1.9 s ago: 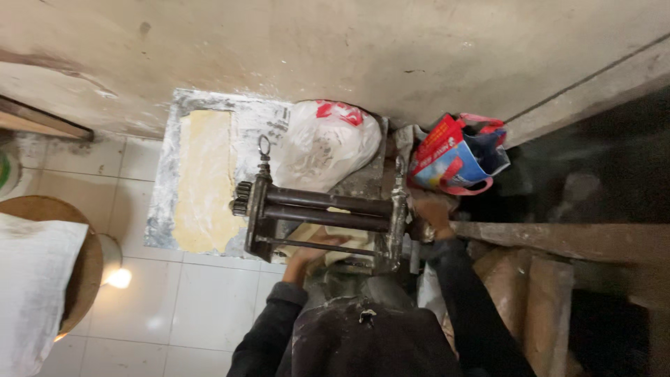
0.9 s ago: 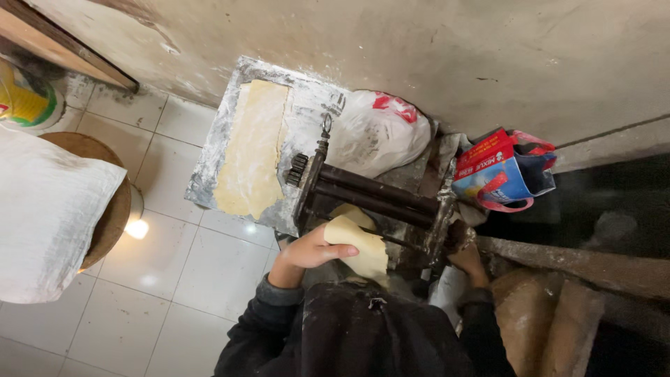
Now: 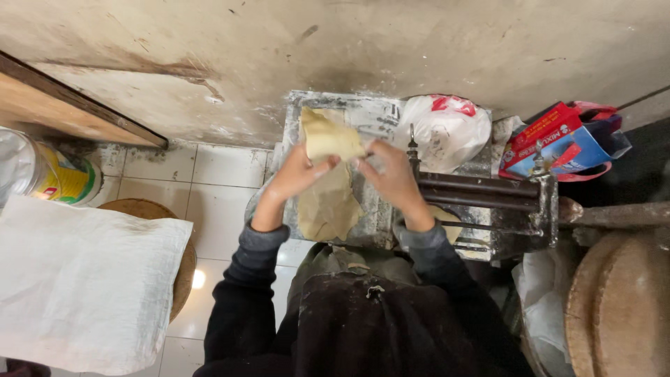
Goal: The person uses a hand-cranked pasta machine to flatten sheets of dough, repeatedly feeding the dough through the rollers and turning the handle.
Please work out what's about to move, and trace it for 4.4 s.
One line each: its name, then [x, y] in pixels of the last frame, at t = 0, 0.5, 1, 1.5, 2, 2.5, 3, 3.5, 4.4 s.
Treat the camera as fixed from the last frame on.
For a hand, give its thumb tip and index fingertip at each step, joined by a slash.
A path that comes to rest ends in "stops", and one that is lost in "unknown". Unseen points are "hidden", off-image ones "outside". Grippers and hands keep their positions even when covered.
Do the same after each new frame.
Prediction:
pale yellow dough sheet: [332, 139] [328, 190] [331, 177] [325, 182] [323, 174] [324, 175] [361, 176] [486, 175] [466, 219]
metal pasta machine crank handle: hidden hidden hidden hidden hidden hidden hidden [576, 229] outside
left hand: [333, 161]/[339, 148] [331, 240]/[316, 242] [327, 147]/[323, 138] [339, 192]/[334, 169] [308, 198]/[308, 183] [307, 192]/[324, 197] [355, 163]/[363, 155] [508, 166]/[508, 157] [454, 263]/[455, 258]
right hand: [358, 164]/[361, 154] [333, 242]/[336, 234] [344, 212]/[346, 199] [343, 222]/[345, 212] [326, 195]/[337, 198] [334, 195]/[335, 197] [419, 230]/[425, 220] [556, 231]/[565, 213] [652, 199]/[660, 211]

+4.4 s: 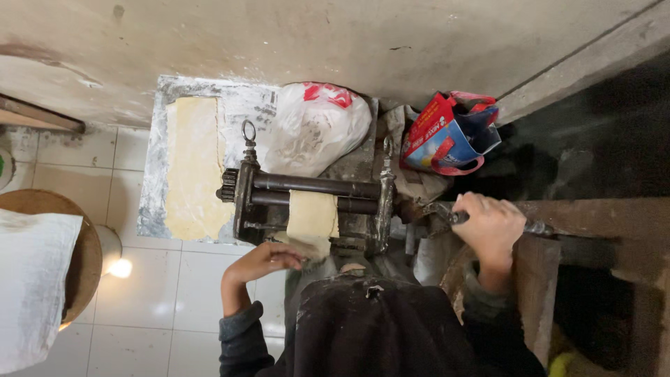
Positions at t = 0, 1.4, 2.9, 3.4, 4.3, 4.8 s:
pale yellow dough sheet: [312, 218] [322, 220] [327, 219] [318, 219] [324, 233] [323, 235]
metal pasta machine crank handle: [488, 222] [430, 199] [488, 268] [426, 194] [446, 159] [433, 235]
left hand: [291, 265]/[299, 258] [298, 223]/[301, 214] [311, 209]/[313, 202] [312, 222]/[311, 211] [318, 238]/[327, 232] [325, 259]/[333, 246]
right hand: [462, 198]/[466, 211] [411, 197]/[417, 194] [441, 259]/[468, 264] [405, 190]/[406, 186] [425, 156]/[426, 156] [409, 233]/[425, 238]

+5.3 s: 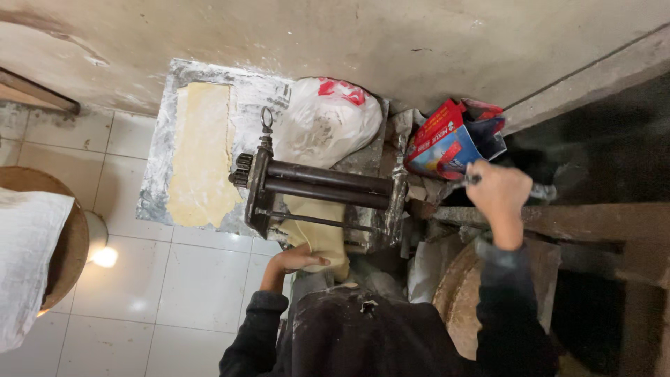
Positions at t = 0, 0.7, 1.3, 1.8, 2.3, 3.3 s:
pale yellow dough sheet: [317, 236] [246, 259] [162, 209] [196, 159] [199, 149] [194, 148]
left hand: [326, 263]/[333, 253] [213, 294]/[230, 246] [164, 223]/[183, 214] [189, 210]/[178, 198] [196, 180]/[184, 180] [174, 191]/[174, 190]
right hand: [468, 169]/[476, 177] [432, 194]/[433, 191] [171, 191]/[186, 182] [205, 127]/[198, 117] [195, 88]/[196, 79] [244, 172]/[256, 165]

